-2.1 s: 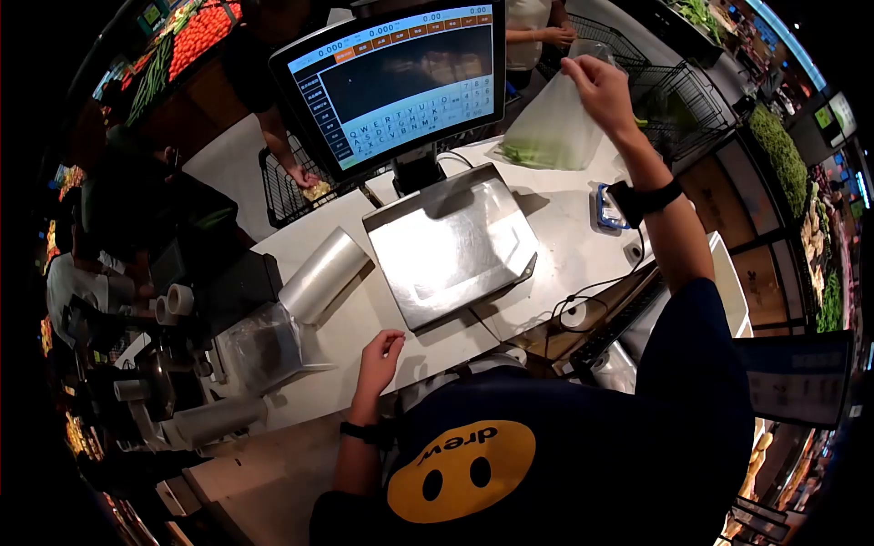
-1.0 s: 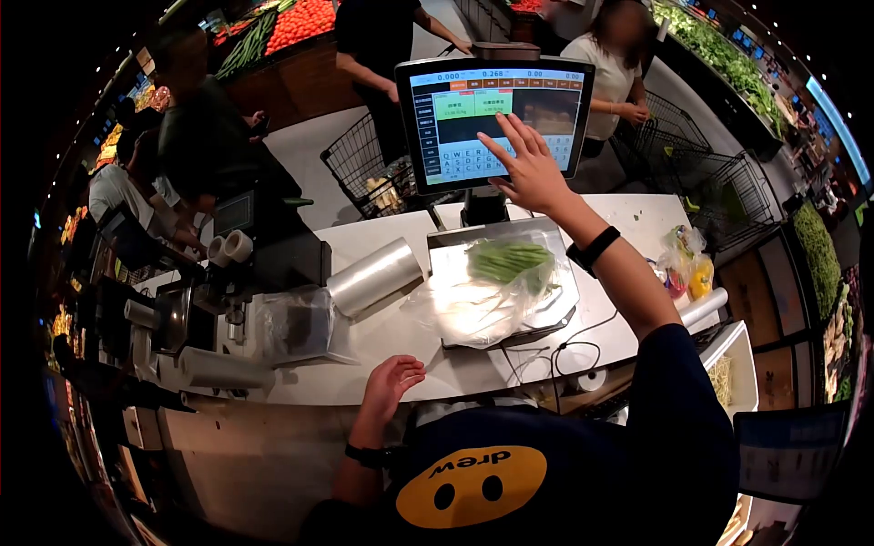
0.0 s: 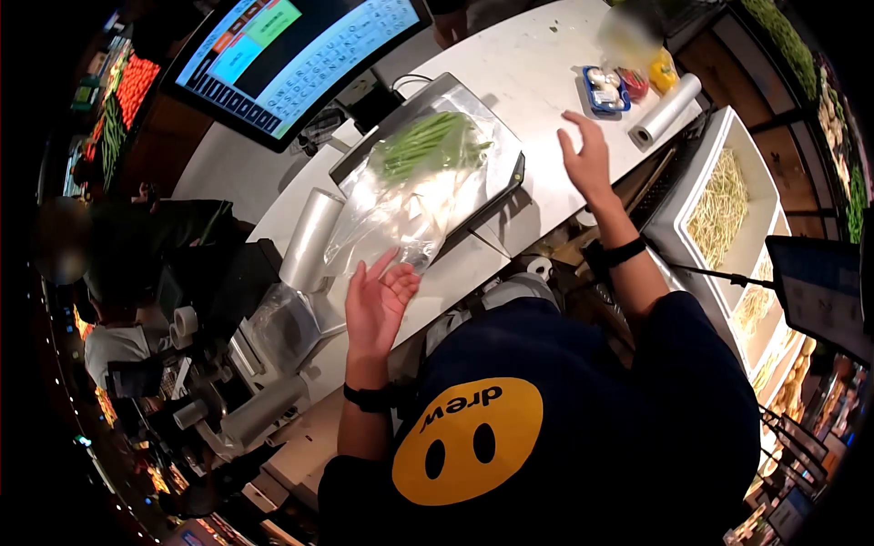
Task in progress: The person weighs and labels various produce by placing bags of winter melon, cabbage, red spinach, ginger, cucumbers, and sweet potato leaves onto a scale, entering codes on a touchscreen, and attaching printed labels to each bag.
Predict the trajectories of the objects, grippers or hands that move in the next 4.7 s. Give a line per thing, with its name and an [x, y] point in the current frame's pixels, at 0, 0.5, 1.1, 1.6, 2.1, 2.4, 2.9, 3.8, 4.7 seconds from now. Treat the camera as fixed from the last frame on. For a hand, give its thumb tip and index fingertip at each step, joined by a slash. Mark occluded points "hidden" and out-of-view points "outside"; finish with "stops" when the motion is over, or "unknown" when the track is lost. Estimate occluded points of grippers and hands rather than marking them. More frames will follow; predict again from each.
clear bag of green stalks: [423, 154] [425, 152] [422, 161] [419, 162] [421, 166] [429, 162] [355, 326] [252, 360] [252, 346]
white printed price label: hidden [526, 168] [544, 132] [430, 146] [419, 147] hidden hidden hidden hidden
left hand: [360, 263]/[398, 248] [380, 235]/[391, 243] [435, 270]/[440, 286] [441, 272]/[445, 286] [408, 297]/[365, 268] [332, 236]/[338, 223] [322, 301]/[306, 285] [211, 367]/[218, 365] [219, 367]/[221, 365]
right hand: [560, 132]/[566, 116] [527, 175]/[529, 170] [539, 139]/[546, 138] [438, 139]/[436, 118] [480, 204]/[431, 169] [375, 202]/[356, 191] [276, 362]/[229, 330] [243, 367]/[240, 351] [258, 291]/[246, 274]

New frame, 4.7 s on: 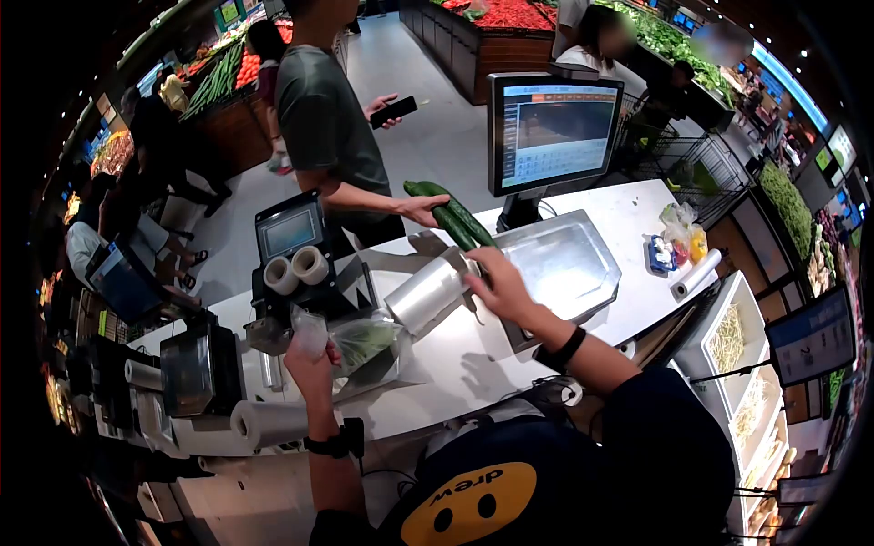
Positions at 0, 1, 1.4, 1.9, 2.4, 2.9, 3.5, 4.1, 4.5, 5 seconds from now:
clear bag of green stalks: [358, 341] [635, 252] [611, 235] [632, 228] [632, 228] hidden hidden hidden hidden hidden
clear plastic wrapping sheet: hidden hidden hidden hidden hidden [360, 351] [364, 356] [364, 363] [389, 353] [548, 289]
left hand: [319, 336]/[323, 335] [547, 325]/[543, 306] [522, 353]/[517, 344] [462, 391]/[460, 383] [409, 397]/[410, 392] [379, 368]/[354, 362] [370, 372]/[369, 360] [374, 375]/[368, 363] [383, 369]/[383, 366] [499, 279]/[497, 281]
right hand: [470, 278]/[471, 257] [655, 234]/[649, 231] [625, 231]/[622, 233] [617, 165]/[613, 160] [562, 152]/[571, 141] [517, 218]/[521, 201] [475, 335]/[470, 317] [372, 340]/[370, 334] [413, 367]/[413, 361] [597, 244]/[599, 249]

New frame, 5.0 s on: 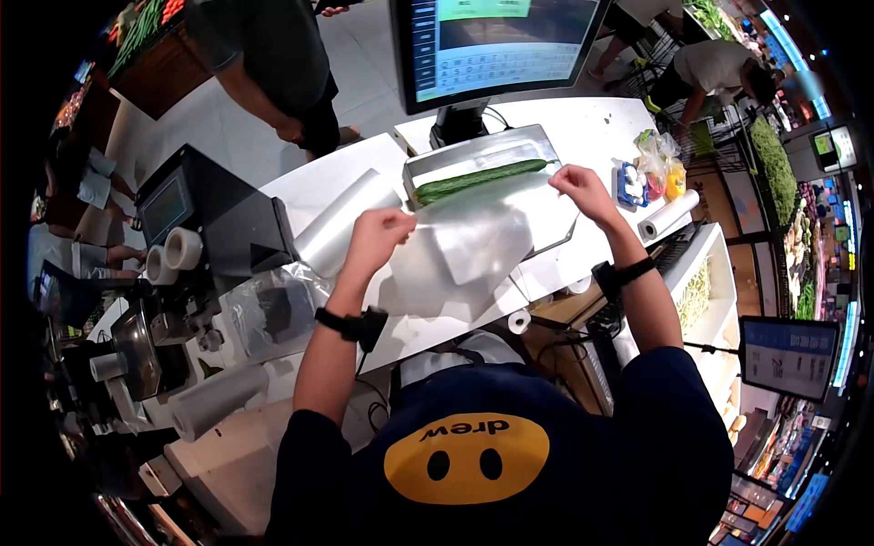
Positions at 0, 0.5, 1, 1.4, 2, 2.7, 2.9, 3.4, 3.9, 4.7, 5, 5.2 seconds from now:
pair of cucumbers: [481, 184] [481, 184] [490, 188] [498, 187] [473, 208] [467, 229] [461, 226] [460, 226] [463, 226] [466, 210] [479, 219] [466, 218]
clear plastic wrapping sheet: [478, 239] [501, 189] [501, 203] [508, 201] [505, 214] [489, 225] [478, 221] [471, 225] [472, 223] [473, 208] [486, 217] [471, 215]
white printed price label: hidden hidden hidden hidden hidden hidden hidden hidden [570, 233] [518, 228] [538, 206] [533, 229]
left hand: [413, 226]/[411, 226] [451, 176]/[440, 149] [476, 206]/[477, 172] [493, 216]/[476, 184] [495, 262]/[494, 231] [472, 240]/[486, 234] [464, 214]/[469, 211] [484, 215]/[463, 202] [489, 212]/[465, 196] [502, 201]/[470, 187] [507, 210]/[480, 194] [494, 205]/[463, 192]
right hand: [551, 182]/[553, 187] [538, 148]/[543, 135] [513, 201]/[496, 162] [519, 176]/[507, 161] [529, 216]/[534, 201] [515, 227]/[526, 227] [500, 230]/[511, 230] [542, 217]/[537, 218] [572, 236]/[574, 233] [536, 229]/[538, 226] [545, 210]/[542, 212] [549, 231]/[550, 227]

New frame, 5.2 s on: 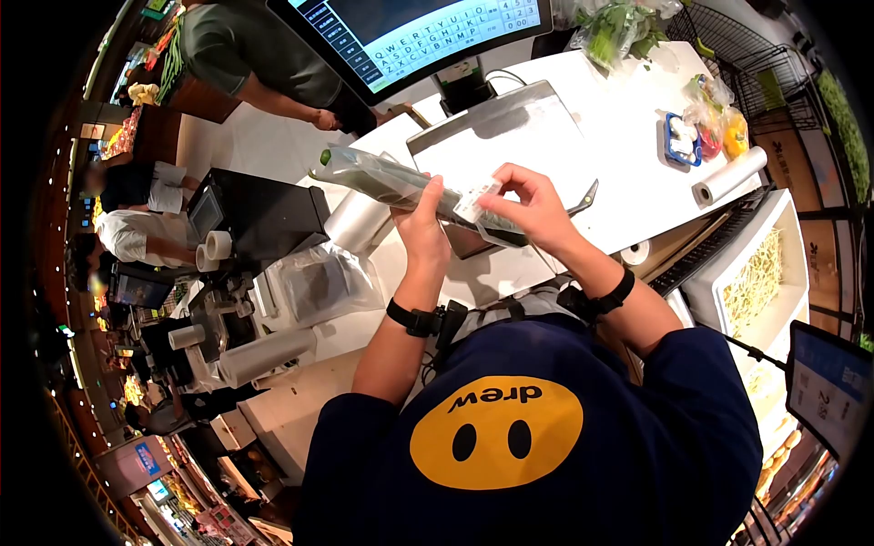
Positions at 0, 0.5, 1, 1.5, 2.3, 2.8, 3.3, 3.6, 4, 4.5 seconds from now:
pair of cucumbers: [423, 195] [418, 199] [411, 200] [341, 190] [335, 159] [274, 162] [274, 162] [274, 162] [274, 162] hidden
clear plastic wrapping sheet: [419, 192] [414, 195] [405, 198] [332, 193] [328, 164] [269, 166] [269, 166] [269, 166] [269, 166] hidden
white printed price label: [477, 201] [460, 215] [432, 212] [325, 196] [302, 179] [281, 145] hidden hidden hidden hidden
bag of sweet potato leaves: [619, 31] [619, 31] [619, 31] [619, 31] [642, 94] [596, 105] [457, 184] stops
left hand: [436, 180]/[416, 171] [439, 189]/[425, 177] [410, 184]/[406, 181] [299, 181]/[311, 179] [288, 167]/[307, 160] [258, 171]/[268, 165] [349, 243]/[359, 237] [365, 288]/[375, 282] [378, 292]/[386, 287] [387, 286]/[393, 281]
right hand: [481, 203]/[487, 198] [460, 202]/[476, 204] [443, 241]/[436, 191] [619, 79]/[651, 78] [637, 139]/[637, 137] [633, 172]/[622, 153] [515, 204]/[502, 192] [509, 162]/[510, 159] [401, 44]/[376, 8] [543, 61]/[559, 22]

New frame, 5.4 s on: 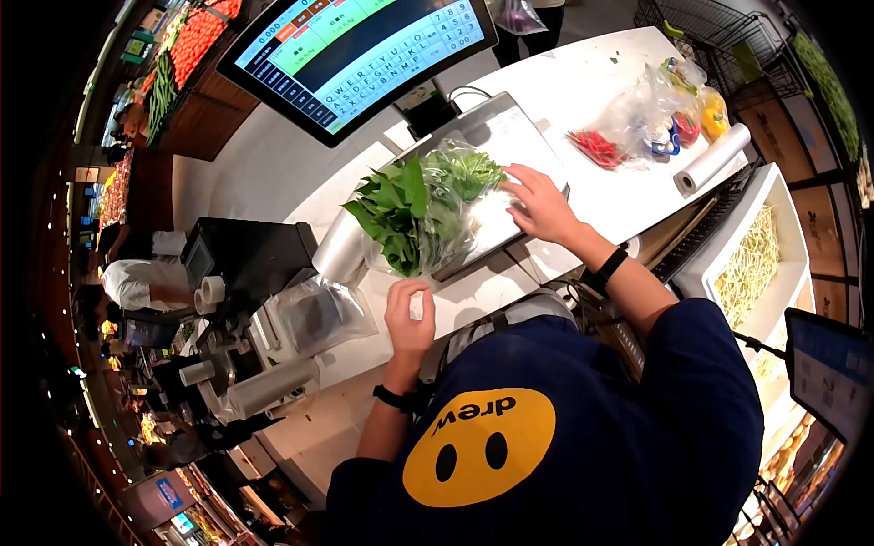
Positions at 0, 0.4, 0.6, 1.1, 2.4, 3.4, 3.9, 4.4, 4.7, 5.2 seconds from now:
bag of sweet potato leaves: [423, 207] [423, 207] [419, 204] [417, 206] [382, 214] [354, 244] [342, 252] [327, 258] [342, 270] [338, 281]
white printed price label: hidden hidden hidden hidden [590, 199] [441, 251] [443, 248] [432, 249] [434, 231] hidden
left hand: [427, 293]/[424, 287] [479, 274]/[477, 257] [471, 245]/[462, 187] [455, 233]/[450, 196] [414, 233]/[401, 208] [424, 279]/[429, 270] [415, 283]/[422, 272] [396, 280]/[395, 268] [413, 288]/[393, 263] [384, 296]/[354, 267]
right hand: [514, 209]/[504, 184] [507, 206]/[496, 192] [509, 212]/[507, 208] [477, 205]/[475, 200] [584, 197]/[585, 190] [447, 263]/[460, 249] [446, 250]/[466, 243] [443, 242]/[449, 248] [447, 213]/[447, 222] [464, 227]/[445, 198]

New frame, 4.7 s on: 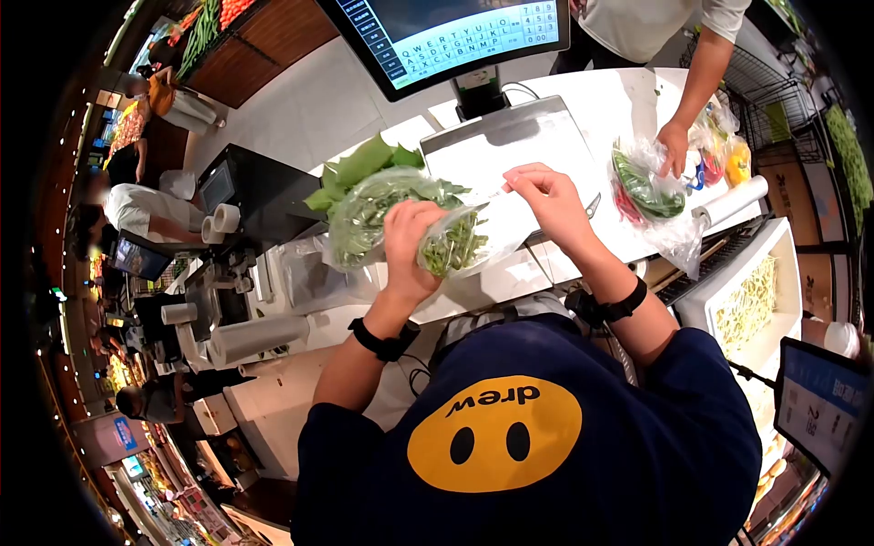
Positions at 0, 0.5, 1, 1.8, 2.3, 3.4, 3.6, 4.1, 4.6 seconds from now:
bag of sweet potato leaves: [392, 212] [381, 223] [385, 229] [376, 213] [501, 192] [611, 84] [622, 85] stops
white printed price label: [492, 195] hidden hidden hidden [542, 218] [582, 95] [576, 87] hidden hidden
clear bag of long green peppers: [647, 182] [647, 182] [647, 182] [647, 182] [647, 182] [647, 182] [647, 182] [656, 190] [506, 186]
left hand: [458, 245]/[448, 215] [427, 248]/[405, 211] [438, 264]/[416, 221] [422, 239]/[395, 200] [513, 251]/[519, 204] [463, 265]/[462, 243] [471, 259]/[473, 238] [460, 272]/[464, 254] [468, 274]/[472, 260]
right hand: [510, 179]/[503, 190] [525, 195]/[515, 164] [507, 204]/[475, 174] [446, 286]/[419, 226] [512, 241]/[503, 172] [594, 103]/[590, 88] [649, 139]/[668, 128] [667, 180]/[673, 191] [555, 158]/[558, 163]

